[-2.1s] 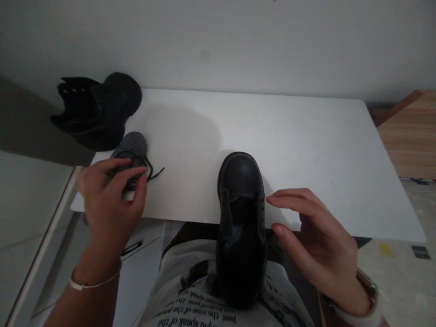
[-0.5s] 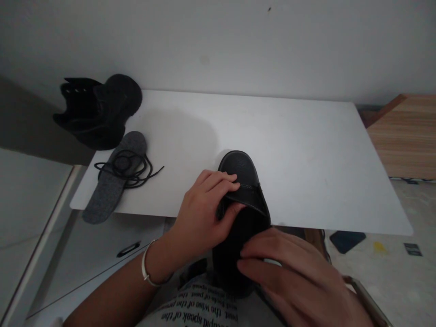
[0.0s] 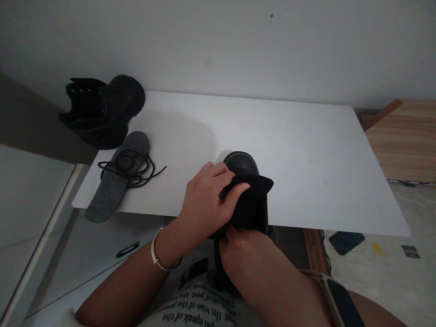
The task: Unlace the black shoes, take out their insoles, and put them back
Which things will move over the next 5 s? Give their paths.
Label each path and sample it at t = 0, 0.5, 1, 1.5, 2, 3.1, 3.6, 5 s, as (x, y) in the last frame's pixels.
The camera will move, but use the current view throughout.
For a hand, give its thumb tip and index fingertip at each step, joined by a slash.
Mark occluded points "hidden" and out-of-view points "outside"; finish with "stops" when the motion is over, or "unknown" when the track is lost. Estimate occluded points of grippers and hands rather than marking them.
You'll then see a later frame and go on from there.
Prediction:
black leather boot: (245, 207) (247, 208) (248, 206) (248, 204) (247, 201) (237, 196) (244, 200) (240, 185)
gray felt insole: hidden hidden hidden hidden (241, 201) (236, 220) (237, 218) hidden
left hand: (246, 183)/(236, 190) (246, 183)/(235, 192) (246, 183)/(237, 190) (244, 180)/(236, 189) (245, 180)/(237, 188) (223, 210)/(226, 205) (228, 207)/(239, 202) unknown
right hand: (234, 249)/(227, 255) (228, 241)/(228, 250) (228, 236)/(228, 242) (228, 234)/(229, 237) (243, 232)/(225, 223) (256, 221)/(241, 216) (243, 266)/(253, 243) (233, 255)/(266, 193)

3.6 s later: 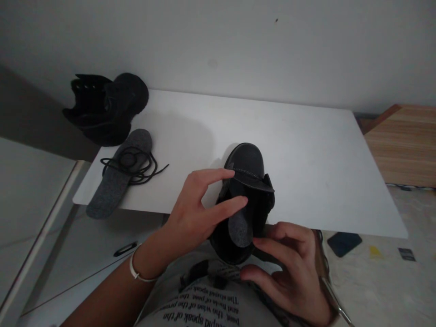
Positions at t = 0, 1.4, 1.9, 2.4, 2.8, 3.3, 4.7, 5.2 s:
black leather boot: (248, 198) (243, 183) (239, 195) (237, 195) (238, 196) (239, 197) (151, 90) (151, 110)
gray felt insole: (240, 216) hidden hidden (136, 168) (156, 170) stops
right hand: (246, 264)/(257, 240) (236, 252)/(269, 192) (237, 252)/(270, 192) (237, 252)/(269, 192) (239, 253)/(269, 192) (238, 255)/(269, 192) (271, 202)/(266, 196) (268, 201)/(263, 196)

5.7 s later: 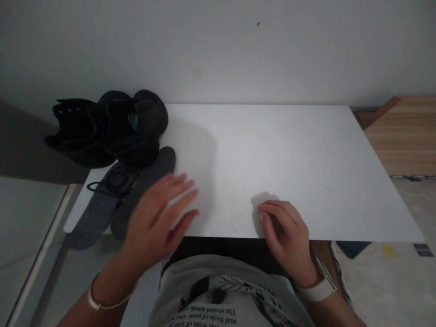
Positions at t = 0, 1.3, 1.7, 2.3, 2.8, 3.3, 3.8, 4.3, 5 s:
black leather boot: (136, 129) (136, 129) (136, 129) (136, 129) (137, 127) (130, 126) (182, 143) (239, 197) (243, 205)
left hand: (189, 208)/(194, 192) (221, 224)/(220, 212) (223, 223)/(216, 217) (219, 221)/(218, 215) (154, 159)/(122, 119) (140, 145)/(116, 139) (189, 202)/(183, 201) (241, 256)/(246, 249) (221, 263)/(231, 248)
right hand: (264, 216)/(258, 212) (247, 218)/(243, 220) (247, 216)/(245, 224) (248, 214)/(244, 217) (250, 216)/(246, 218) (250, 217)/(248, 221) (250, 217)/(248, 222) (274, 221)/(278, 202) (258, 161)/(256, 165)

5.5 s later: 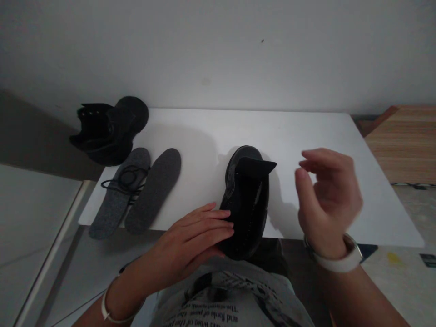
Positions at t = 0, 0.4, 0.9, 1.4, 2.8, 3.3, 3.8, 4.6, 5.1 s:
black leather boot: (244, 202) (245, 200) (243, 203) (240, 199) (246, 188) stops
gray felt insole: (154, 190) (154, 190) (154, 190) (154, 190) (184, 208) (252, 225) (190, 241) (256, 238) (263, 251)
left hand: (223, 252)/(234, 237) (220, 247)/(231, 239) (219, 241)/(223, 254) (225, 242)/(232, 241) (156, 248)/(172, 243) outside (193, 255)/(227, 219) (203, 222)/(198, 213) (222, 231)/(214, 224)
right hand: (294, 176)/(297, 161) (254, 253)/(246, 248) (252, 246)/(251, 267) (262, 238)/(255, 249) (290, 295)/(276, 291) (261, 268)/(239, 234) (233, 306)/(217, 273) (326, 251)/(321, 243) (290, 287)/(277, 263)

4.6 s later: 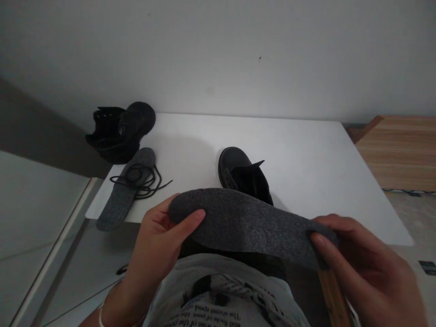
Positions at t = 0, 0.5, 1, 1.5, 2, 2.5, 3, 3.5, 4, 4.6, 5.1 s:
black leather boot: (243, 176) (243, 176) (243, 176) (236, 180) (231, 181) (225, 173) (226, 171) (233, 181) (238, 184) (236, 174) (237, 176)
gray felt insole: (252, 225) (258, 236) (266, 229) (273, 221) (241, 190) (241, 195) (241, 201) (242, 207) (241, 201) (244, 217) (246, 221)
left hand: (205, 208)/(201, 202) (222, 218)/(215, 213) (235, 207)/(237, 183) (229, 196)/(231, 177) stops
right hand: (314, 236)/(311, 231) (283, 269)/(271, 247) unknown

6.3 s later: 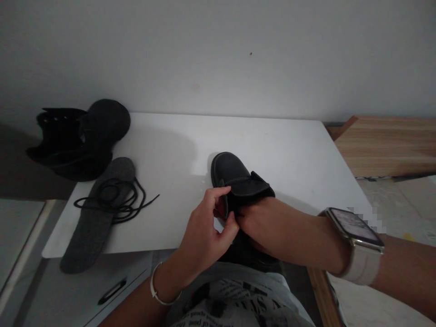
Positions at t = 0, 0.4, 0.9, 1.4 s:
right hand: (245, 225)/(242, 226) (245, 221)/(241, 230) (243, 212)/(229, 210) unknown

